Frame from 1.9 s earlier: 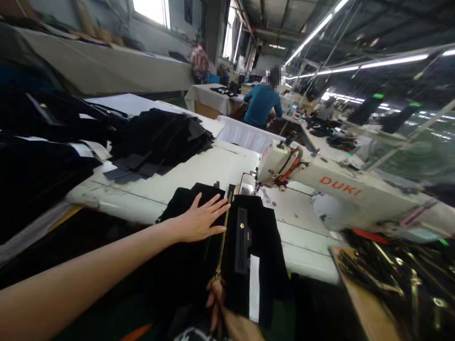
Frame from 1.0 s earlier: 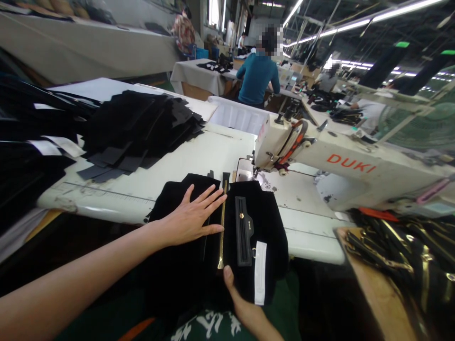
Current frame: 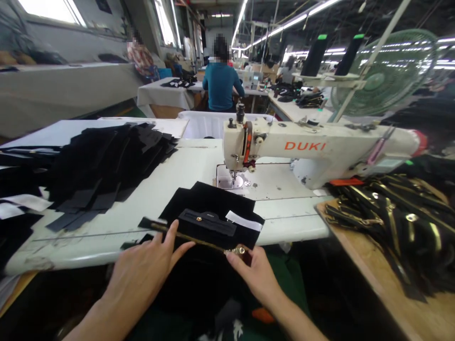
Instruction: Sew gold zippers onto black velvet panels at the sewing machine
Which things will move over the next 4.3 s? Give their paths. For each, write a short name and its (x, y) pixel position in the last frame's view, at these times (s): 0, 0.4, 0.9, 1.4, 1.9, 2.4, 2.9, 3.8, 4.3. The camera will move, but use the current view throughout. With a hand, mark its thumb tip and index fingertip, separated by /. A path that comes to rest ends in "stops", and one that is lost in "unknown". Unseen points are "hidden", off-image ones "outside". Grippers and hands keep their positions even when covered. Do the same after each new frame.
black velvet panel assembly with gold zipper: (203, 242) (203, 234) (210, 241) (217, 244) (216, 247) (215, 246) (224, 243) (225, 258) (220, 267)
left hand: (187, 244)/(176, 220) (179, 239)/(168, 229) (215, 239)/(214, 231) (215, 238)/(207, 238) (208, 237)/(204, 239) (207, 235)/(203, 239) (213, 238)/(208, 240) (218, 245)/(214, 231) (214, 247)/(215, 241)
right hand: (227, 253)/(230, 260) (227, 242)/(237, 235) (222, 235)/(222, 219) (226, 231)/(224, 226) (220, 232)/(219, 232) (222, 230)/(219, 229) (230, 224)/(229, 218) (224, 233)/(223, 240) (225, 237)/(225, 240)

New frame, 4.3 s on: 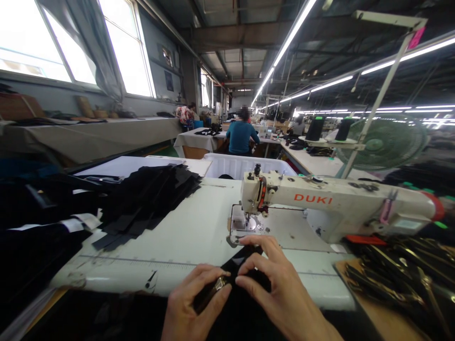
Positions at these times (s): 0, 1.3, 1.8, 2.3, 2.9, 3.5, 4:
black velvet panel assembly with gold zipper: (235, 308) (235, 274) (207, 277) (216, 279) (224, 306) (209, 320) (216, 321)
left hand: (231, 286)/(232, 280) (220, 248)/(226, 249) unknown
right hand: (240, 278)/(240, 280) (254, 244)/(251, 231) (235, 263)/(243, 261) (245, 255)/(250, 259) (238, 300)/(252, 286) (223, 332)/(209, 327) (242, 302)/(241, 303)

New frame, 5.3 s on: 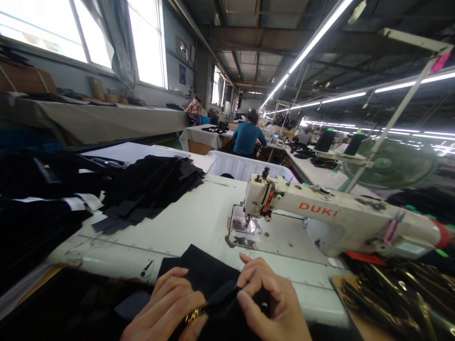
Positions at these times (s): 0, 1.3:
black velvet panel assembly with gold zipper: (213, 303) (193, 325)
right hand: (243, 292)/(247, 308) (215, 319)/(214, 315)

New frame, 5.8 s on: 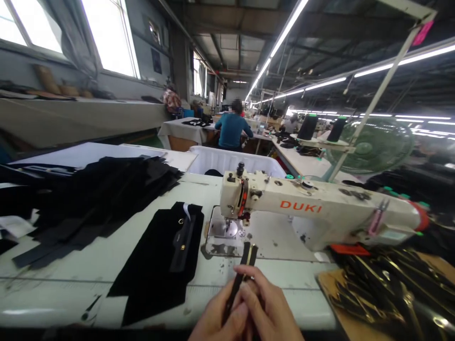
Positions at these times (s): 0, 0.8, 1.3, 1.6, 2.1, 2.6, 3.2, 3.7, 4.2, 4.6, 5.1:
black velvet panel with leather trim and white tag: (160, 260) (160, 260) (169, 271) (197, 273) (195, 268) (194, 266) (197, 255) (195, 253) (193, 254) (193, 254) (195, 251)
gold zipper on black tape: (240, 282) (233, 279) (229, 274) (232, 272) (229, 271) (228, 266) (230, 260) (230, 260) stops
left hand: (247, 302)/(250, 277) (208, 264)/(210, 268) (211, 224)/(208, 226) (219, 248)/(224, 229) (221, 266)/(231, 239) (216, 266)/(230, 240) (217, 254)/(232, 232) (215, 253)/(232, 231) stops
right hand: (244, 280)/(239, 266) (229, 251)/(231, 237) (233, 257)/(226, 246) (233, 259)/(225, 250) (232, 259)/(226, 247) (234, 252)/(226, 239) (235, 242)/(227, 230) (235, 242)/(227, 230) stops

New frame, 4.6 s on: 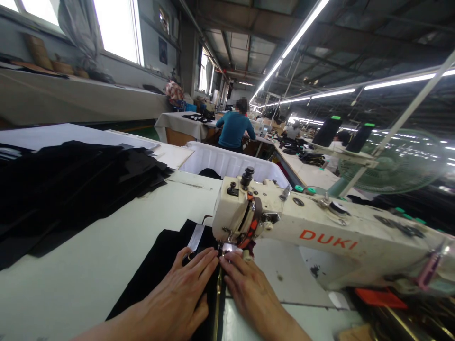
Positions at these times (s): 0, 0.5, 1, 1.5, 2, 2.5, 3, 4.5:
black velvet panel with leather trim and white tag: (167, 289) (171, 283) (153, 320) (157, 318) (152, 323) (153, 321) (156, 319) (173, 272)
gold zipper on black tape: (218, 301) (220, 296) (219, 335) (252, 314) outside outside outside (221, 285)
left hand: (197, 291)/(224, 259) (199, 287)/(224, 261) outside/(215, 336) outside/(195, 298) outside outside outside outside/(238, 320)
right hand: (229, 276)/(218, 258) (232, 275)/(219, 257) outside/(225, 299) outside/(262, 339) outside outside outside (240, 280)/(221, 262)

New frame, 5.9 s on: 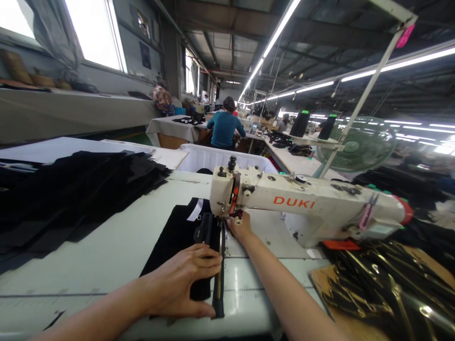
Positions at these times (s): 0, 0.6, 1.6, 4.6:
black velvet panel with leather trim and white tag: (183, 248) (182, 237) (188, 220) (258, 243)
gold zipper on black tape: (220, 265) (219, 250) (220, 231) (225, 244)
left hand: (212, 318)/(228, 271) (201, 290)/(225, 255) (204, 267)/(220, 240) unknown
right hand: (225, 217)/(228, 214) (232, 249)/(218, 238) (232, 255)/(216, 243) (225, 255)/(220, 240)

